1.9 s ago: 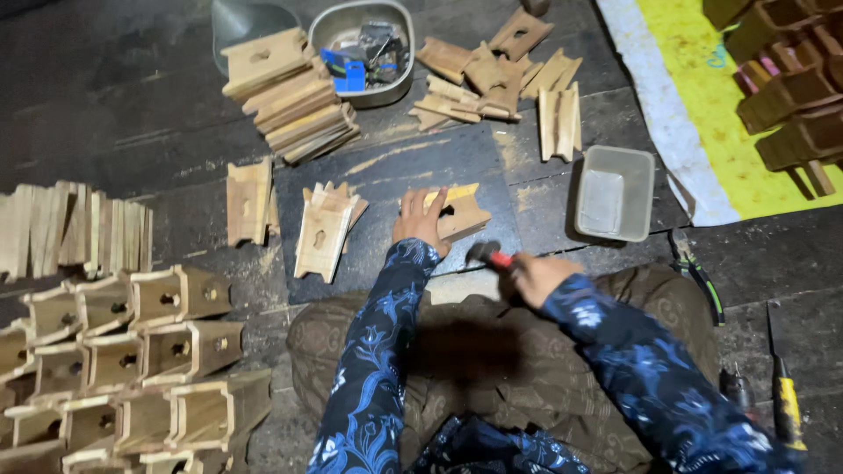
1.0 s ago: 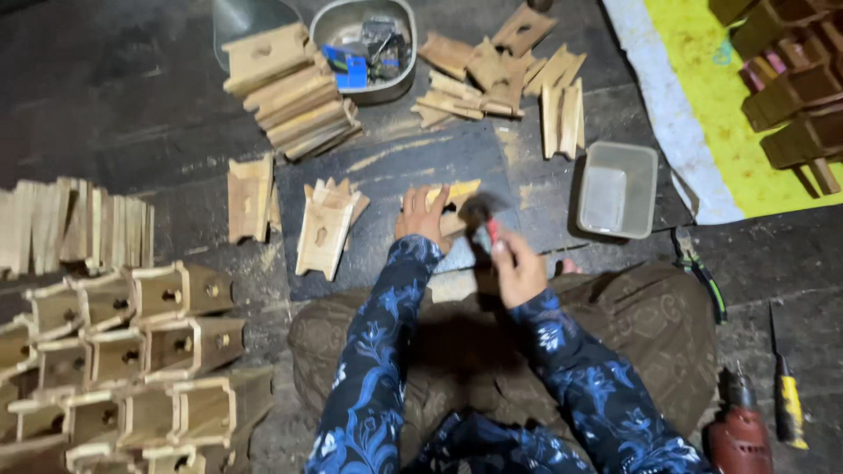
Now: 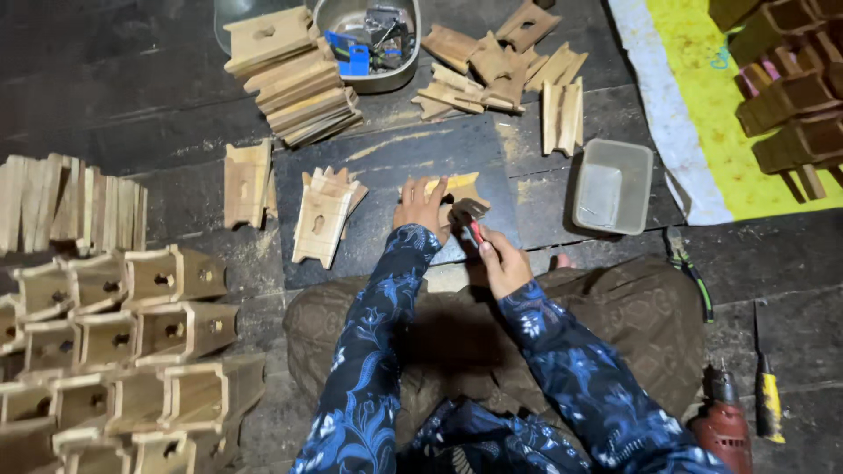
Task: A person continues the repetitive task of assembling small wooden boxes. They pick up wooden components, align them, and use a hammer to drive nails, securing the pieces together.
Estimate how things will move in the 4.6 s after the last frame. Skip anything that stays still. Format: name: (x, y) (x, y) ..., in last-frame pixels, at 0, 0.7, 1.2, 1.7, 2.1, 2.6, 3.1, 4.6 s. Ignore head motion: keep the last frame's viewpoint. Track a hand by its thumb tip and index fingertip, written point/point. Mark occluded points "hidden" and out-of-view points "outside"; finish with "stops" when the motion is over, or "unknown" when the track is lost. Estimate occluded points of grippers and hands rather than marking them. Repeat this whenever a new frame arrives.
red-handled claw hammer: (476, 232) (495, 220) (478, 230) (477, 234) (499, 227) hidden hidden hidden
tapered wooden box with keyhole cutout: (448, 201) (443, 198) (440, 199) (440, 200) (440, 202) (462, 253) (449, 246) (439, 200)
left hand: (448, 231)/(444, 180) (446, 230)/(440, 177) (446, 231)/(439, 178) (447, 232)/(436, 180) (441, 231)/(433, 180) (457, 254)/(454, 235) (404, 219)/(398, 227) (449, 198)/(427, 194)
right hand: (484, 244)/(479, 230) (503, 240)/(500, 226) (486, 246)/(483, 228) (481, 245)/(476, 229) (510, 244)/(510, 232) (490, 278)/(473, 227) (463, 264)/(456, 222) (448, 245)/(455, 179)

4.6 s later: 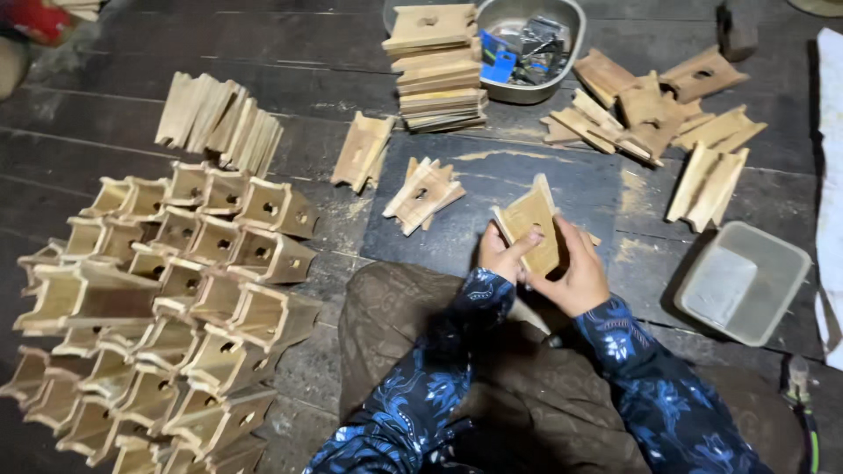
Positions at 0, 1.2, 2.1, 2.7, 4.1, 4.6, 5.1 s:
tapered wooden box with keyhole cutout: (531, 229) (541, 238) (541, 238) (540, 240) (547, 236) stops
left hand: (542, 231)/(521, 219) (517, 258)/(508, 244) (516, 262)/(509, 243) (514, 262)/(504, 246) (552, 266)/(552, 212) (556, 265)/(549, 210) (573, 239)/(551, 214)
right hand: (523, 276)/(555, 215) (695, 260)/(710, 273) (715, 283)/(719, 282) (700, 292)/(701, 290) (599, 244)/(604, 236) (593, 243)/(595, 238) (586, 254)/(579, 243)

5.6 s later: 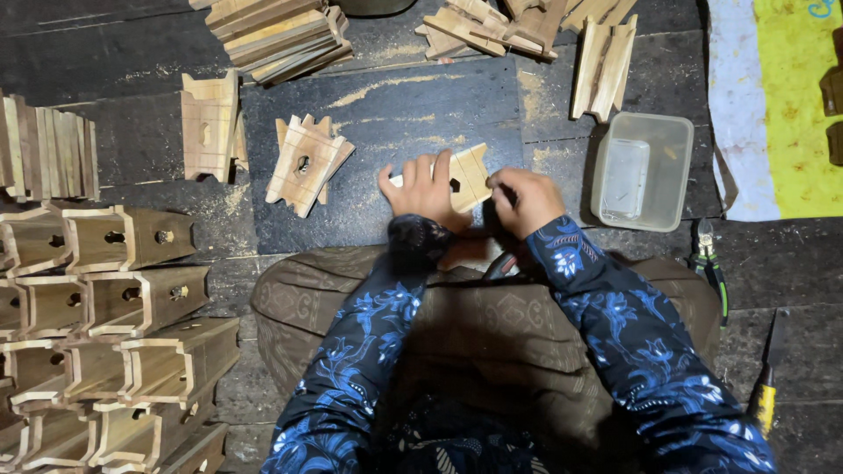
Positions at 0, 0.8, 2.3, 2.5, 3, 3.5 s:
tapered wooden box with keyhole cutout: (452, 183) (451, 178) (503, 203) (503, 203) (506, 201) (497, 190)
small metal nail: (491, 186) (527, 162) (610, 184) (613, 184) (617, 185) hidden
left hand: (476, 196)/(443, 154) (451, 231)/(400, 156) (504, 263)/(454, 225) (508, 262)/(454, 228) (510, 258)/(452, 233) (498, 243)/(439, 229)
right hand: (494, 193)/(489, 187) (528, 167)/(536, 157) (607, 199)/(625, 187) (614, 199)/(632, 185) (606, 200)/(632, 180) (614, 212)/(589, 174)

